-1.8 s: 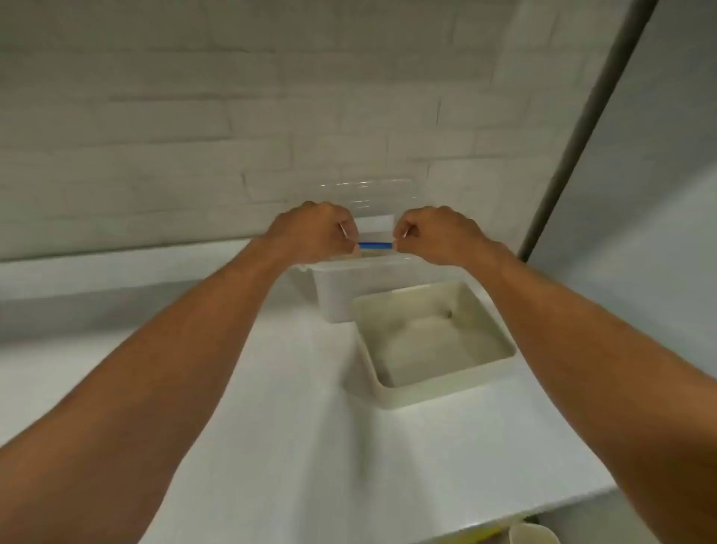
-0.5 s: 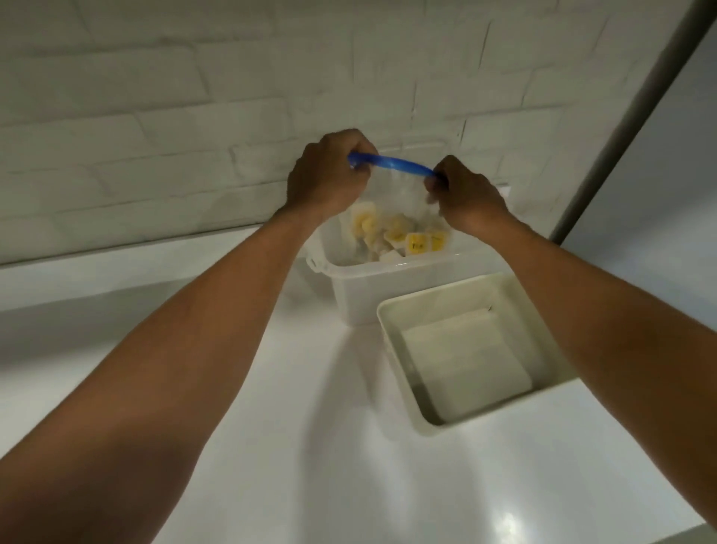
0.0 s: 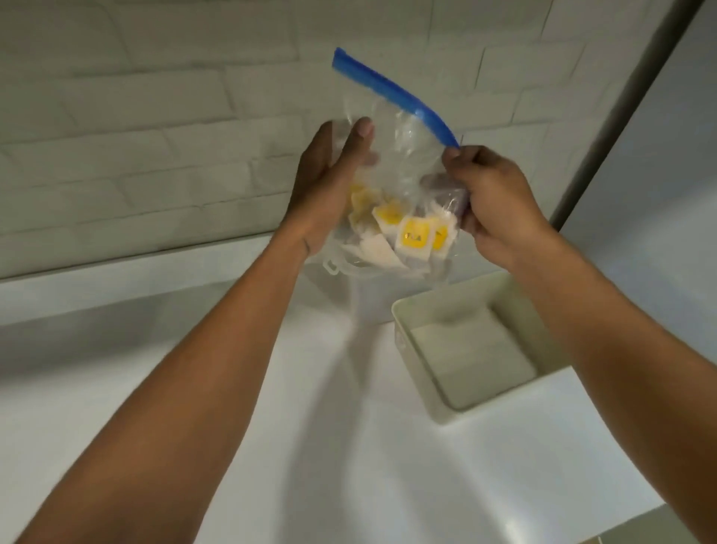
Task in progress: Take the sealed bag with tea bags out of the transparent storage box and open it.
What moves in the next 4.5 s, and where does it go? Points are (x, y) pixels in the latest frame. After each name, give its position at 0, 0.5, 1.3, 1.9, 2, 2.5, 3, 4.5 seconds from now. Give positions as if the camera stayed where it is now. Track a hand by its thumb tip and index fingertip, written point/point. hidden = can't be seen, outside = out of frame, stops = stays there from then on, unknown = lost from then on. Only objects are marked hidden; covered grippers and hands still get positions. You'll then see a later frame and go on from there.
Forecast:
clear zip bag with blue seal: (394, 191) (335, 359) (359, 394) (351, 381) (351, 382) (348, 381) (355, 390) (367, 374)
left hand: (364, 121)/(362, 131) (311, 308)/(312, 301) (365, 357)/(366, 340) (392, 350)/(404, 335) (394, 345)/(404, 334) (402, 347)/(397, 343) (383, 349)/(384, 349) (343, 317)/(343, 306)
right hand: (443, 151)/(445, 163) (375, 327)/(377, 335) (398, 371)/(406, 369) (387, 369)/(394, 359) (390, 371)/(394, 358) (394, 357)/(408, 357) (392, 366)/(406, 377) (373, 328)/(386, 335)

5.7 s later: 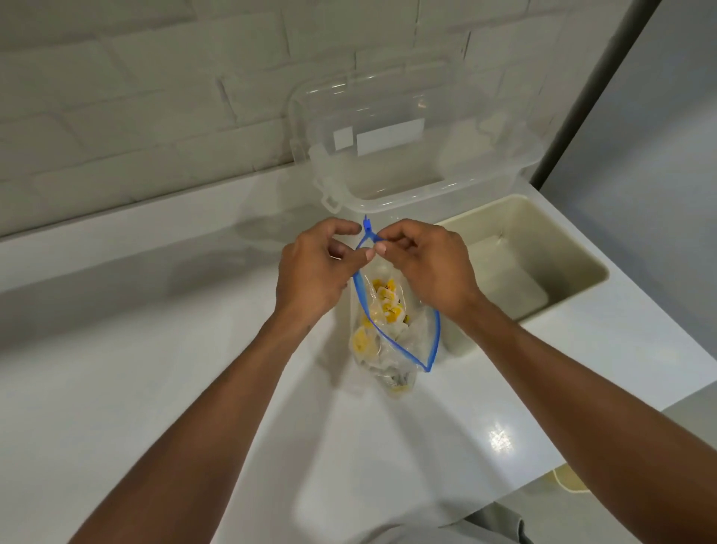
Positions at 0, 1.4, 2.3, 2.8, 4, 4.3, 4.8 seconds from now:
clear zip bag with blue seal: (389, 316) (368, 307) (371, 306) (364, 299) (371, 325) (368, 321) (364, 326)
left hand: (371, 245)/(360, 230) (332, 257)/(339, 253) (345, 265)/(313, 251) (329, 262)/(336, 264) (348, 262)/(358, 275) (343, 262)/(357, 282) (330, 289)/(324, 268)
right hand: (378, 241)/(378, 240) (404, 259)/(396, 262) (389, 279)/(417, 249) (411, 267)/(404, 264) (399, 276)/(371, 291) (415, 267)/(386, 292) (398, 280)/(392, 298)

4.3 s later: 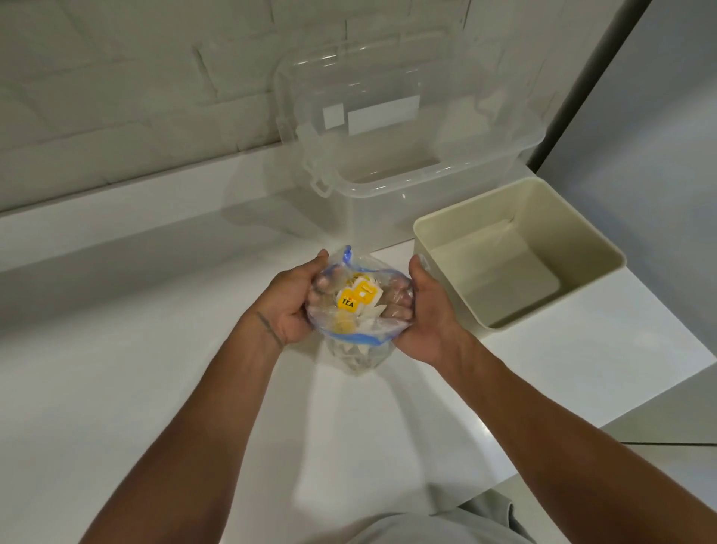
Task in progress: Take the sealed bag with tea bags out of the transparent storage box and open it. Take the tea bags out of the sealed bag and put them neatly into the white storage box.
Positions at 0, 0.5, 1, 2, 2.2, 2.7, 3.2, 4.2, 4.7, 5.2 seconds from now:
white storage box: (516, 254) (516, 254) (516, 254) (516, 254) (516, 254) (516, 254) (516, 254) (525, 264) (527, 283) (504, 291)
white tea bag: hidden hidden hidden hidden hidden hidden (341, 279) (387, 228) (439, 250) (455, 246)
white tea bag: hidden hidden hidden (362, 304) (362, 304) (363, 304) (376, 285) (425, 255) (469, 282) (490, 254)
left hand: (333, 250)/(349, 271) (320, 278)/(313, 257) (332, 291)/(350, 248) (356, 322)/(362, 263) (343, 286)/(349, 260) (351, 290)/(359, 285) (353, 273)/(348, 268) (391, 220)/(404, 211) (429, 232)/(440, 236) (450, 223)/(464, 233)
right hand: (409, 255)/(378, 281) (391, 268)/(385, 287) (388, 278)/(375, 265) (370, 317)/(360, 273) (374, 297)/(363, 290) (379, 308)/(376, 309) (386, 287)/(382, 273) (422, 257)/(418, 251) (469, 285)/(458, 281) (495, 253)/(489, 250)

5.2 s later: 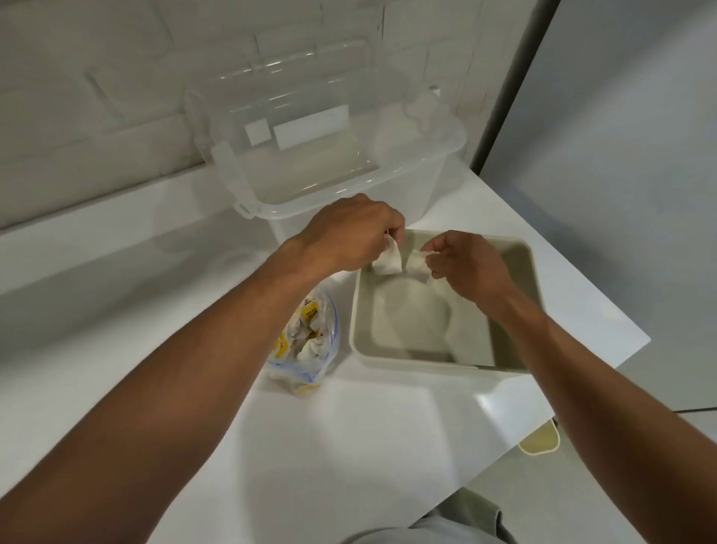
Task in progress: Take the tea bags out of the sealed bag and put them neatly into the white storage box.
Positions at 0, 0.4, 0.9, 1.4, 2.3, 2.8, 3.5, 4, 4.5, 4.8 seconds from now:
white tea bag: (388, 258) (390, 277) (387, 269) (380, 262) (368, 251) stops
white tea bag: (418, 265) (415, 267) (407, 267) (401, 266) (395, 256) stops
tea bag with yellow tag: hidden hidden hidden hidden hidden hidden hidden hidden (302, 284) (318, 285)
left hand: (379, 236)/(394, 245) (387, 254)/(396, 256) (373, 248)/(379, 249) (376, 249)/(380, 246) (394, 287)/(392, 282) (375, 267)/(382, 265) (296, 304)/(295, 291) (282, 314)/(280, 305) (302, 300)/(299, 294) (282, 300)/(284, 281)
right hand: (430, 260)/(423, 258) (419, 262)/(420, 262) (419, 263)/(419, 267) (413, 269)/(422, 280) (397, 260)/(410, 279) (398, 284)/(388, 276) (361, 282)/(357, 277) (324, 321)/(318, 314) (302, 285)/(304, 291) (322, 284)/(320, 288)

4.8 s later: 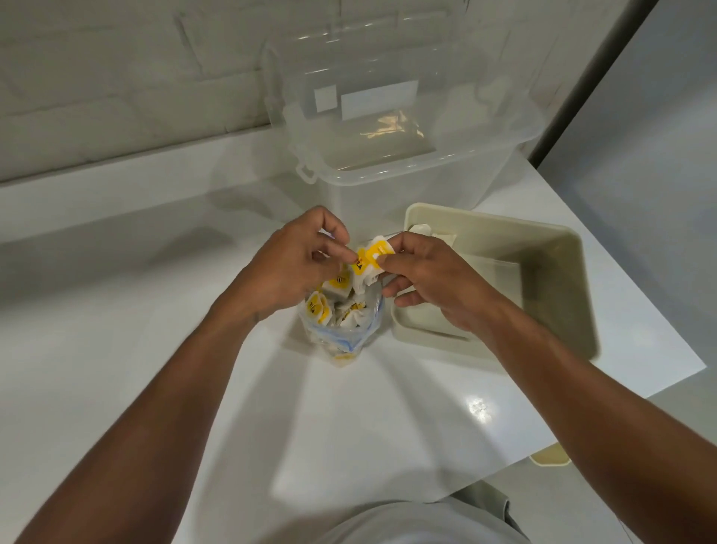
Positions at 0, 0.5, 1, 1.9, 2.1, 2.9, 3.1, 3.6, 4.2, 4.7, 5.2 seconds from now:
tea bag with yellow tag: (374, 257) (386, 257) (390, 260) (432, 242) (469, 247) (495, 260) (489, 258) (487, 256) (489, 254) stops
tea bag with yellow tag: (338, 283) (348, 279) (361, 276) (383, 237) (418, 243) (471, 249) (473, 248) (475, 247) (469, 244) stops
left hand: (337, 266)/(344, 247) (348, 285)/(356, 258) (362, 272)/(353, 266) (381, 237)/(381, 236) (414, 239)/(421, 238) (463, 238)/(464, 235) (471, 242)/(470, 235) (460, 247)/(453, 242) (462, 278)/(451, 269) (478, 283)/(462, 256) (480, 284)/(464, 256)
right hand: (379, 256)/(375, 260) (391, 255)/(387, 260) (387, 255)/(399, 264) (437, 242)/(435, 242) (473, 246)/(480, 239) (510, 264)/(501, 258) (508, 263)/(497, 255) (512, 255)/(510, 256) (493, 271)/(492, 280) (489, 265)/(491, 258) (481, 268)/(480, 258)

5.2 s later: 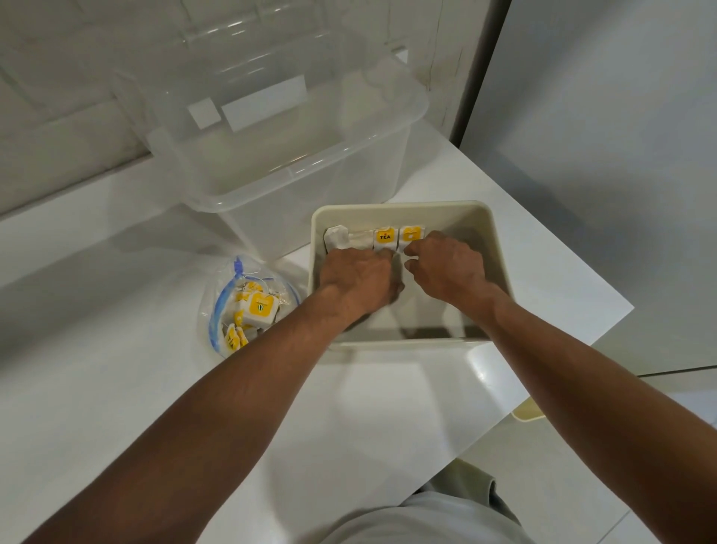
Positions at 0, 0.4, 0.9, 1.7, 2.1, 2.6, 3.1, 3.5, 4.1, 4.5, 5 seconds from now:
tea bag with yellow tag: (261, 307) (261, 307) (260, 307) (259, 306) (256, 304) (268, 308) (274, 310) (275, 309) (278, 309) (271, 312) (264, 303)
tea bag with yellow tag: hidden hidden hidden hidden hidden hidden (242, 299) (242, 299) (243, 297) (231, 296) (228, 284)
left hand: (403, 276)/(385, 251) (411, 277)/(390, 248) (348, 264)/(348, 249) (257, 317)/(249, 283) (254, 316)/(234, 291) (224, 310)/(239, 305) (244, 330)/(256, 328) (250, 327)/(249, 327) (251, 331)/(253, 334) (226, 274)/(230, 278) (226, 271)/(227, 271)
right hand: (405, 259)/(404, 247) (406, 261)/(403, 253) (381, 284)/(379, 275) (260, 348)/(254, 337) (258, 315)/(265, 289) (262, 302)/(275, 305) (270, 306)/(276, 303) (268, 304)/(276, 301) (271, 303)/(276, 299) (265, 311)/(270, 308) (258, 299)/(264, 295)

